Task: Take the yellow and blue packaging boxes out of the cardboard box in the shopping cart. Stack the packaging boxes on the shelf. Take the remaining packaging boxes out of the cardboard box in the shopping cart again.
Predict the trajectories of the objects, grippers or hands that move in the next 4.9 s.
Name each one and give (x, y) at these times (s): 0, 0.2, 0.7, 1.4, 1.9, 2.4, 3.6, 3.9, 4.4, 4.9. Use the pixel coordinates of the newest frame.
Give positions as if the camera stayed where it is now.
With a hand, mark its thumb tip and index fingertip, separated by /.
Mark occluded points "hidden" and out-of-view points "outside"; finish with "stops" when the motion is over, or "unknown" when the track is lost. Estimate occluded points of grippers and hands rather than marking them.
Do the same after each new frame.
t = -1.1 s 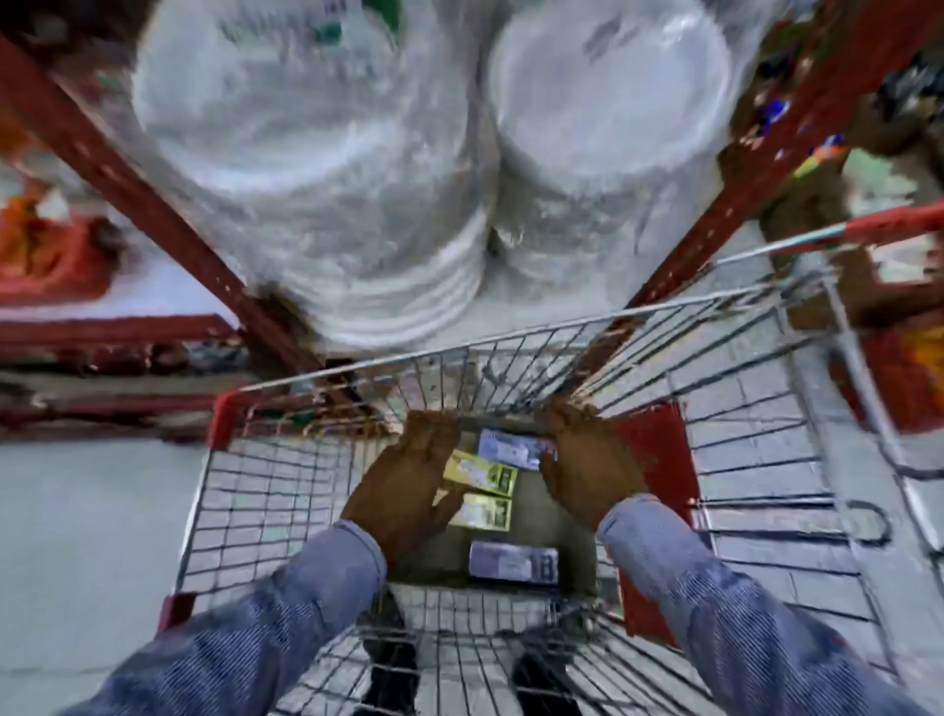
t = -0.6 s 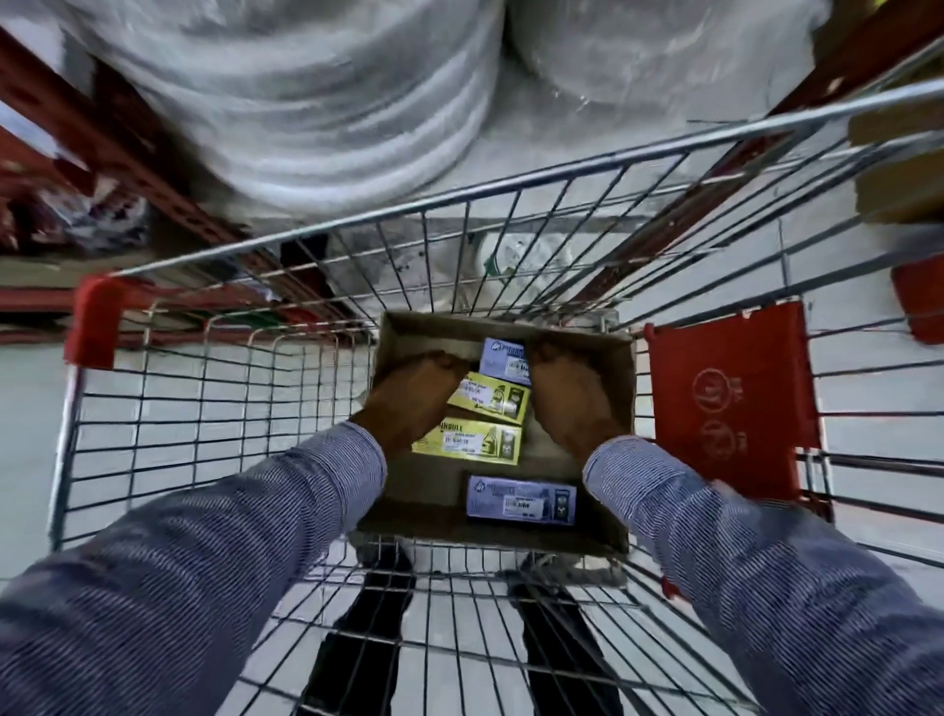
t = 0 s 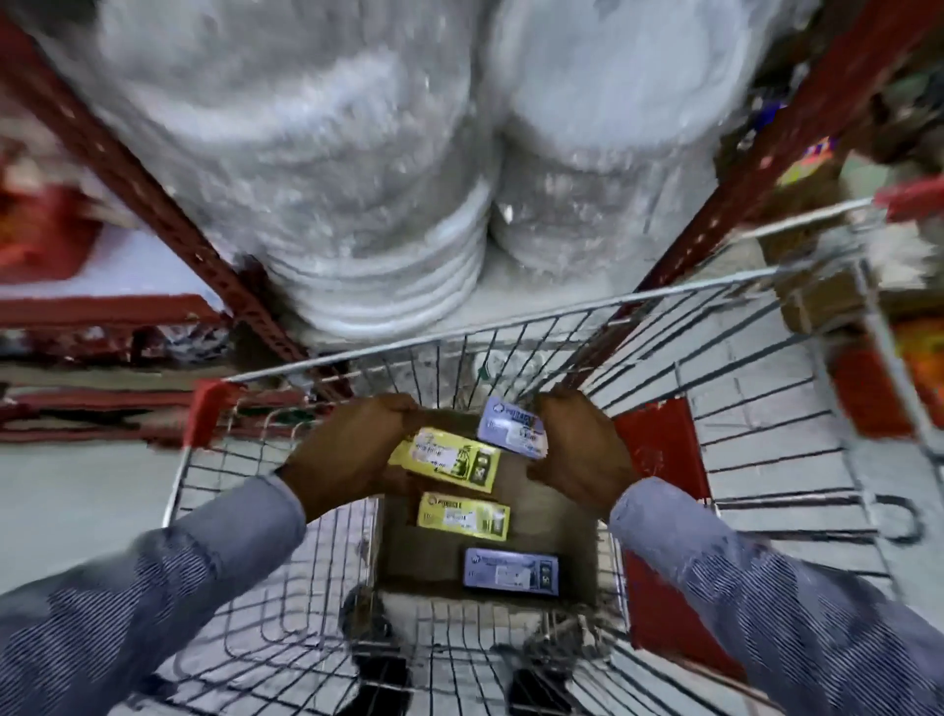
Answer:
yellow packaging box: (447, 459) (381, 393) hidden hidden hidden hidden hidden hidden hidden hidden
blue packaging box: (524, 431) (550, 335) hidden hidden hidden hidden hidden hidden hidden hidden
yellow packaging box: (465, 515) (465, 515) hidden hidden hidden hidden (467, 504) (457, 474) (320, 294) hidden
blue packaging box: (512, 571) (512, 571) hidden hidden hidden hidden (504, 566) (511, 541) (589, 393) hidden
left hand: (434, 486)/(445, 425) (333, 447)/(349, 344) unknown
right hand: (522, 467)/(538, 425) (550, 396)/(568, 331) unknown

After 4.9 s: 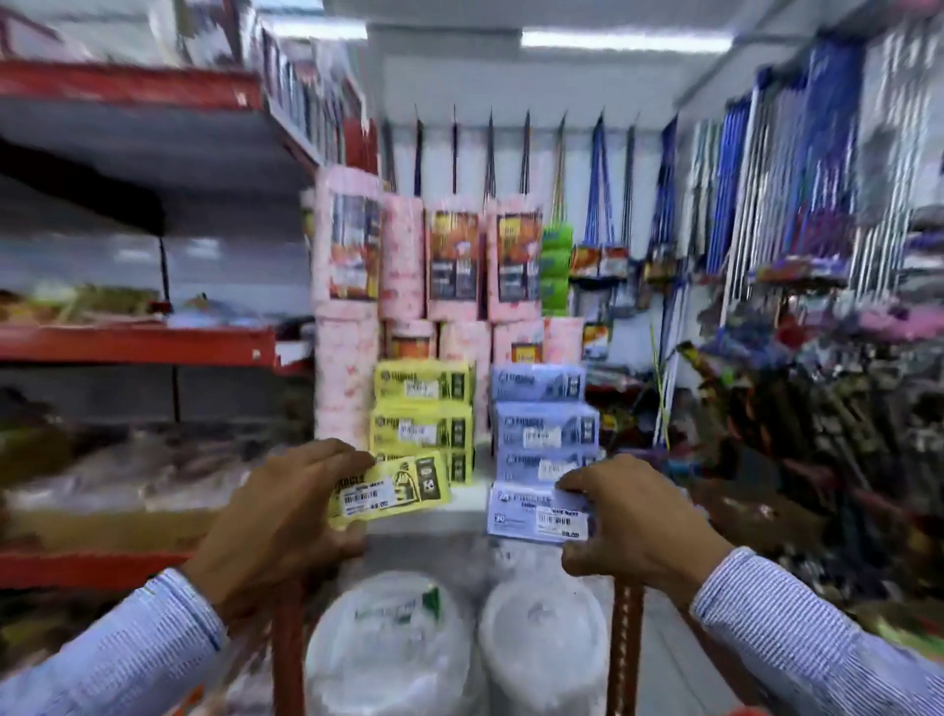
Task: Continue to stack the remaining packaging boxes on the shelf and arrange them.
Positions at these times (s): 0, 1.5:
yellow packaging box: (389, 489) (416, 387)
blue packaging box: (549, 514) (543, 385)
left hand: (360, 550)/(365, 473) (396, 418)/(392, 367)
right hand: (568, 565)/(599, 521) (427, 428)/(432, 371)

